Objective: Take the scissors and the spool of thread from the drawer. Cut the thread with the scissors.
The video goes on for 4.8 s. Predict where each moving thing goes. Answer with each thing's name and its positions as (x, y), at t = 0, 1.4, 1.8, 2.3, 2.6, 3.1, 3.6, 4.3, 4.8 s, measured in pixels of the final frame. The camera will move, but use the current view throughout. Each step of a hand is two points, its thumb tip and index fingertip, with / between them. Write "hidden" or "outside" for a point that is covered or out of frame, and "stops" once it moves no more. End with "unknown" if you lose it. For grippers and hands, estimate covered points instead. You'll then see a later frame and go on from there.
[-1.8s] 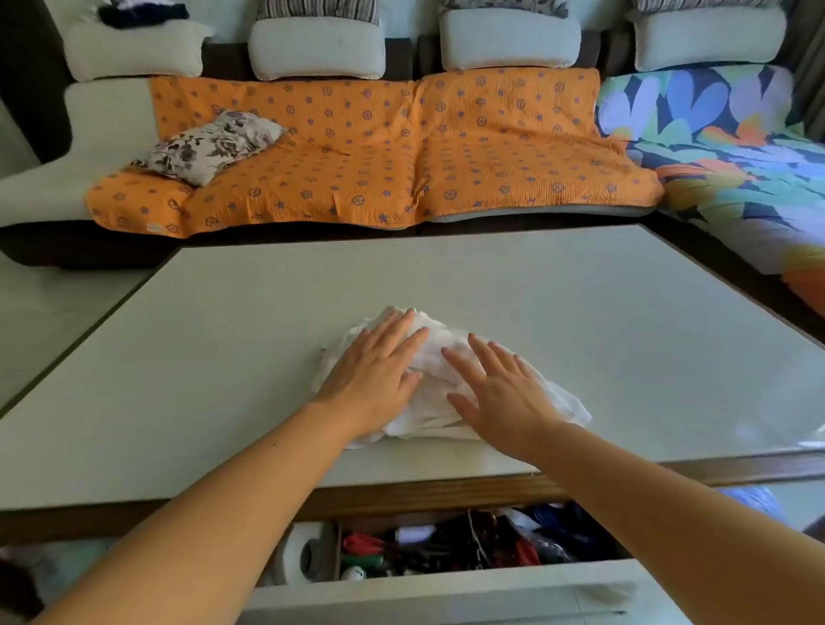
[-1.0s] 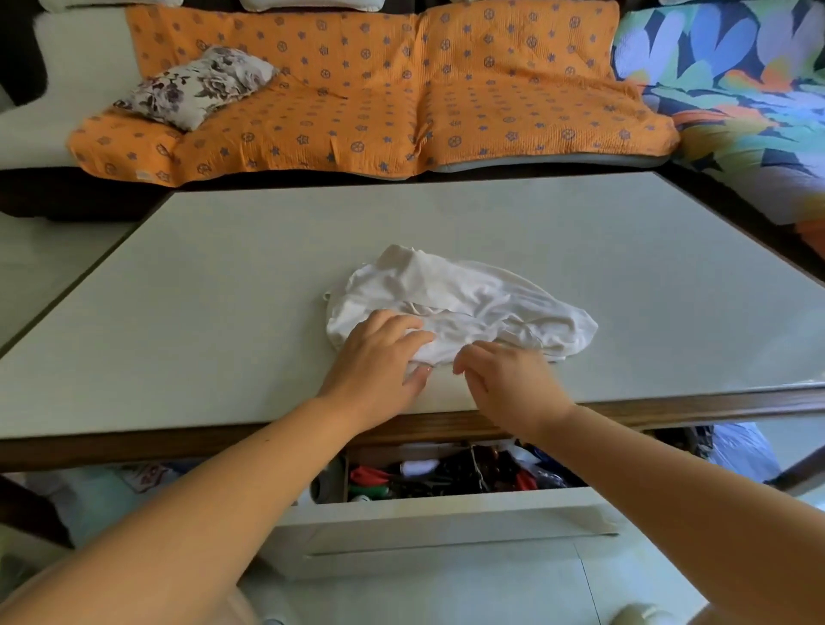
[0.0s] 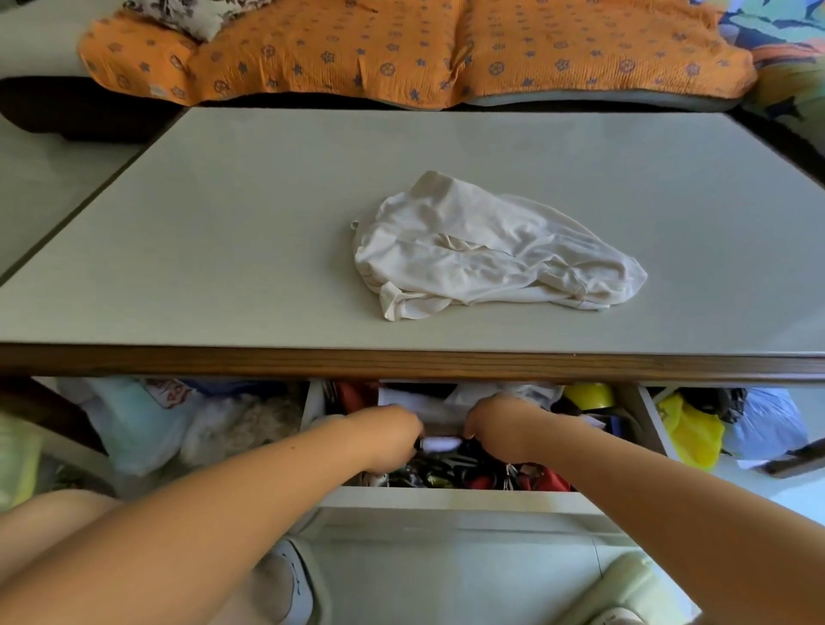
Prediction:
white thread spool: (440, 443) (447, 455) (445, 464) (449, 458) (453, 419) (472, 299) (470, 247) (474, 239) (453, 237)
left hand: (400, 445)/(405, 446) (414, 454)/(449, 454) (444, 454)/(415, 464) (433, 455)/(412, 460) (440, 425)/(419, 435) (474, 301)/(485, 294) (469, 246)/(479, 245) (489, 227)/(488, 242) (460, 228)/(477, 221)
right hand: (488, 440)/(476, 436) (530, 271)/(526, 263) (474, 399)/(456, 402) (474, 477)/(475, 466) (464, 430)/(474, 418) (505, 295)/(503, 298) (506, 234)/(499, 243) (516, 225)/(510, 233) (510, 223)/(508, 221)

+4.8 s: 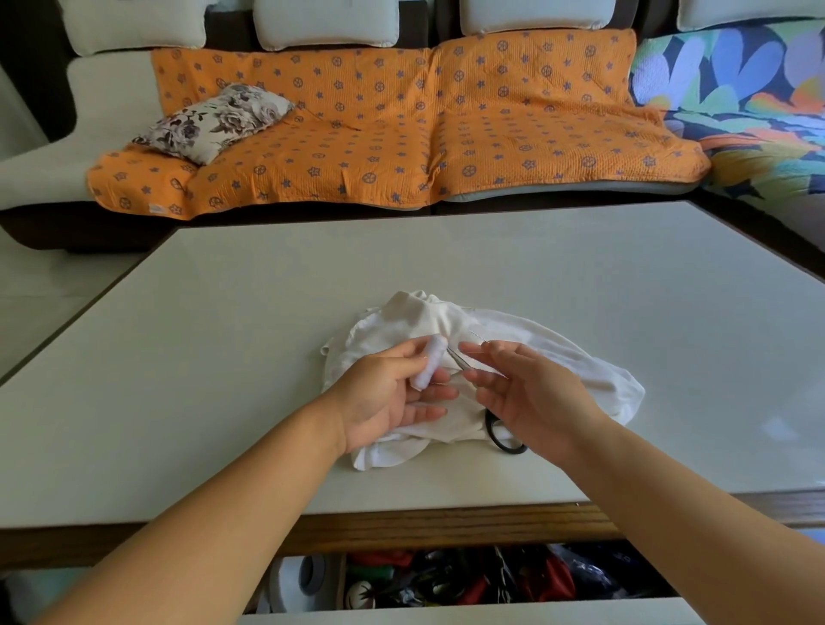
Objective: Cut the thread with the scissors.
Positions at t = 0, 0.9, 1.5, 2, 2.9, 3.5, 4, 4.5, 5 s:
white thread spool: (428, 362) (358, 360) (379, 374) (373, 372) (364, 362) (385, 372) (356, 363) (381, 378) (354, 370)
sewing needle: (467, 343) (545, 312) hidden hidden hidden hidden hidden hidden hidden
left hand: (433, 356)/(452, 345) (381, 326)/(369, 342) (411, 337)/(402, 357) (402, 333)/(394, 348) (383, 314)/(380, 343) (412, 325)/(403, 355) (383, 324)/(370, 344) (410, 341)/(404, 358) (382, 330)/(369, 346)
right hand: (486, 351)/(483, 350) (554, 327)/(545, 331) (496, 331)/(480, 298) (484, 359)/(474, 373) (498, 346)/(480, 359) (435, 378)/(410, 371) (522, 345)/(497, 352) (438, 373)/(422, 377) (516, 342)/(495, 351)

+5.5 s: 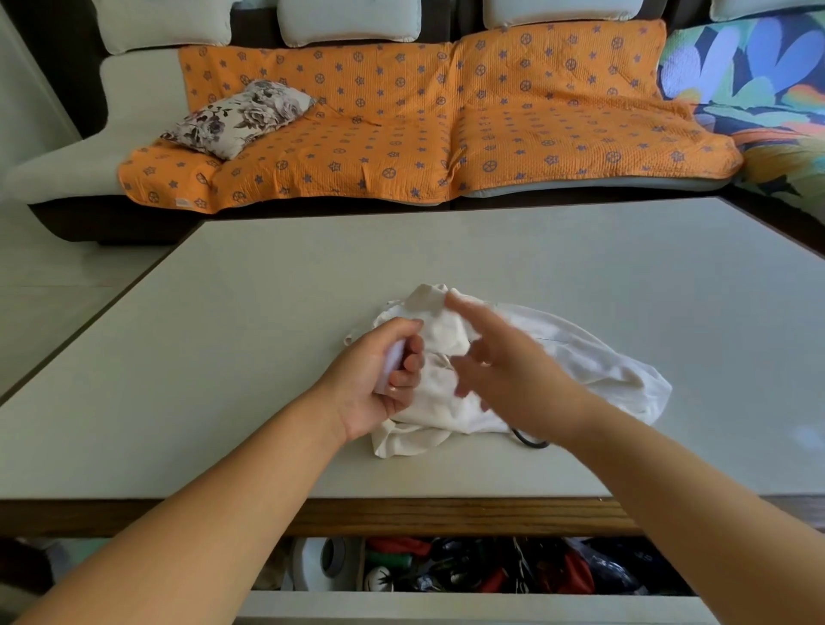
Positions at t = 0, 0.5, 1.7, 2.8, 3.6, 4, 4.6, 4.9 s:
black-handled scissors: (528, 439) (528, 439) (538, 413) (432, 409) (438, 386) (475, 319) (461, 326) (461, 326)
white thread spool: (392, 363) (384, 353) (372, 360) (377, 353) (368, 355) (371, 369) (379, 382) (373, 373)
left hand: (422, 327)/(413, 347) (417, 322)/(396, 341) (400, 323)/(411, 318) (397, 319)/(424, 312) (387, 323)/(416, 314) (395, 341)/(426, 333) (412, 352)/(449, 351) (404, 344)/(435, 341)
right hand: (456, 364)/(435, 309) (494, 340)/(484, 354) (549, 431)/(582, 442) (418, 413)/(441, 451) (440, 411)/(444, 416) (489, 343)/(494, 342) (446, 371)/(427, 353) (477, 346)/(471, 359)

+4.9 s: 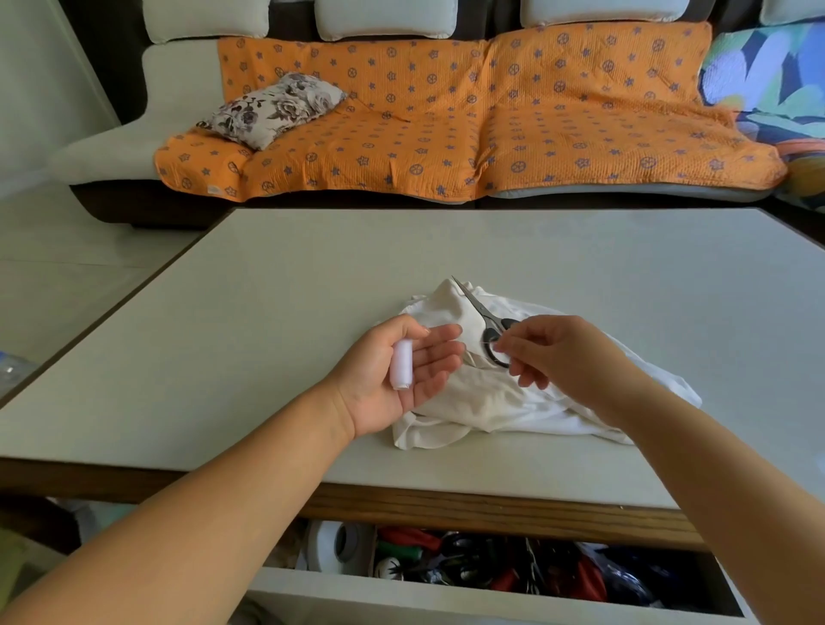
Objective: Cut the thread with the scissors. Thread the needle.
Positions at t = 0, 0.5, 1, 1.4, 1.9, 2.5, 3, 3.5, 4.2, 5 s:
black-handled scissors: (491, 322) (491, 322) (491, 323) (569, 296) (551, 549) (524, 569) outside hidden hidden hidden
white thread spool: (401, 363) (374, 361) (395, 374) (417, 437) (435, 539) (415, 563) outside outside hidden hidden
sewing needle: hidden hidden hidden hidden hidden hidden hidden hidden (498, 373) (567, 328)
white table drawer: (492, 582) (492, 582) (492, 582) (492, 582) (492, 582) (492, 582) (492, 582) outside (499, 572) (499, 572)
left hand: (431, 337)/(462, 336) (401, 332)/(414, 330) (423, 343)/(442, 352) (461, 410)/(474, 431) (468, 557)/(470, 570) (435, 593)/(407, 600) (395, 606)/(417, 595) (425, 535)/(439, 549) (478, 375)/(491, 375) (555, 325)/(564, 323)
right hand: (504, 344)/(498, 357) (560, 315)/(551, 326) (484, 338)/(500, 313) (549, 292)/(541, 290) (541, 546)/(536, 572) (512, 558)/(515, 580) (489, 611)/(502, 613) outside/(406, 592) (559, 368)/(554, 369) (585, 328)/(582, 332)

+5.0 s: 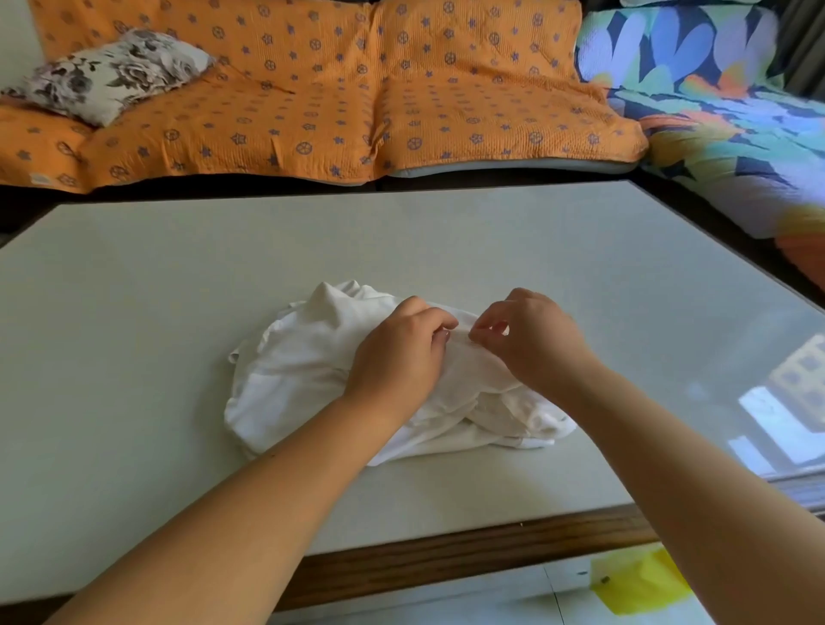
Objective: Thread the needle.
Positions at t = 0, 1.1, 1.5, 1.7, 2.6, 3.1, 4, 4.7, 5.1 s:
sewing needle: (456, 327) (439, 326) (405, 312) (401, 323) (404, 330) (401, 330) (388, 325) (382, 319) (381, 317)
left hand: (443, 326)/(453, 321) (424, 326)/(438, 333) (394, 326)/(414, 342) (396, 328)/(416, 345) (409, 339)/(422, 334) (407, 335)/(413, 348) (393, 331)/(404, 334) (379, 327)/(388, 325) (376, 321)/(387, 322)
right hand: (475, 325)/(473, 329) (452, 294)/(447, 314) (452, 315)/(426, 314) (420, 320)/(408, 322) (408, 323)/(402, 331) (404, 334)/(399, 342) (412, 317)/(381, 325) (399, 347)/(397, 358) (403, 349)/(393, 360)

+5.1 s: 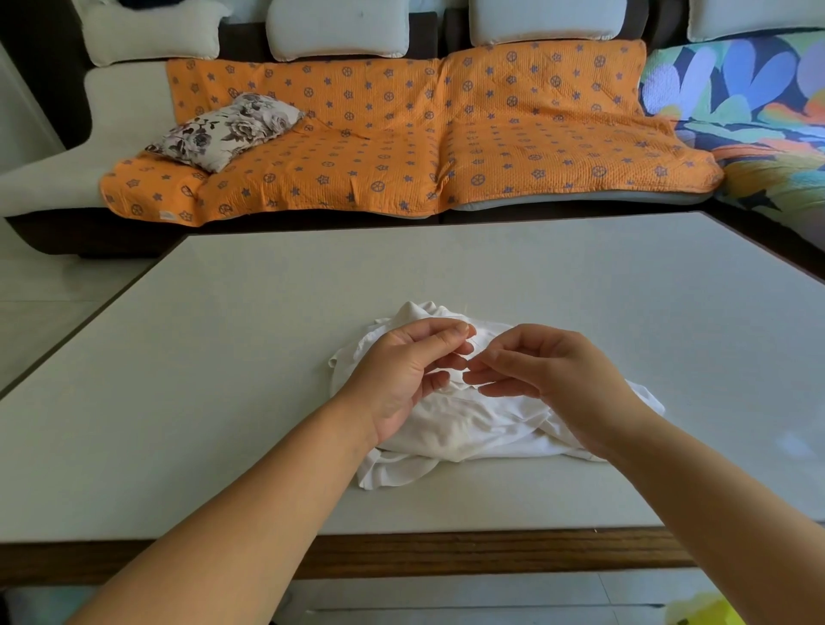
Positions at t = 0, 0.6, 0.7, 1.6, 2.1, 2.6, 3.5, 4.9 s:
sewing needle: (470, 329) (477, 341) (476, 341) (473, 344) (474, 345) (471, 342) (453, 321) (452, 323)
left hand: (465, 332)/(476, 333) (484, 341)/(488, 352) (486, 342)/(488, 355) (477, 347)/(483, 350) (486, 344)/(486, 354) (470, 346)/(478, 350) (451, 325)/(460, 327) (444, 327)/(447, 333)
right hand: (489, 356)/(479, 366) (481, 338)/(474, 337) (482, 340)/(475, 345) (508, 333)/(476, 361) (478, 336)/(473, 347) (508, 318)/(507, 342) (544, 312)/(540, 332) (578, 306)/(582, 304)

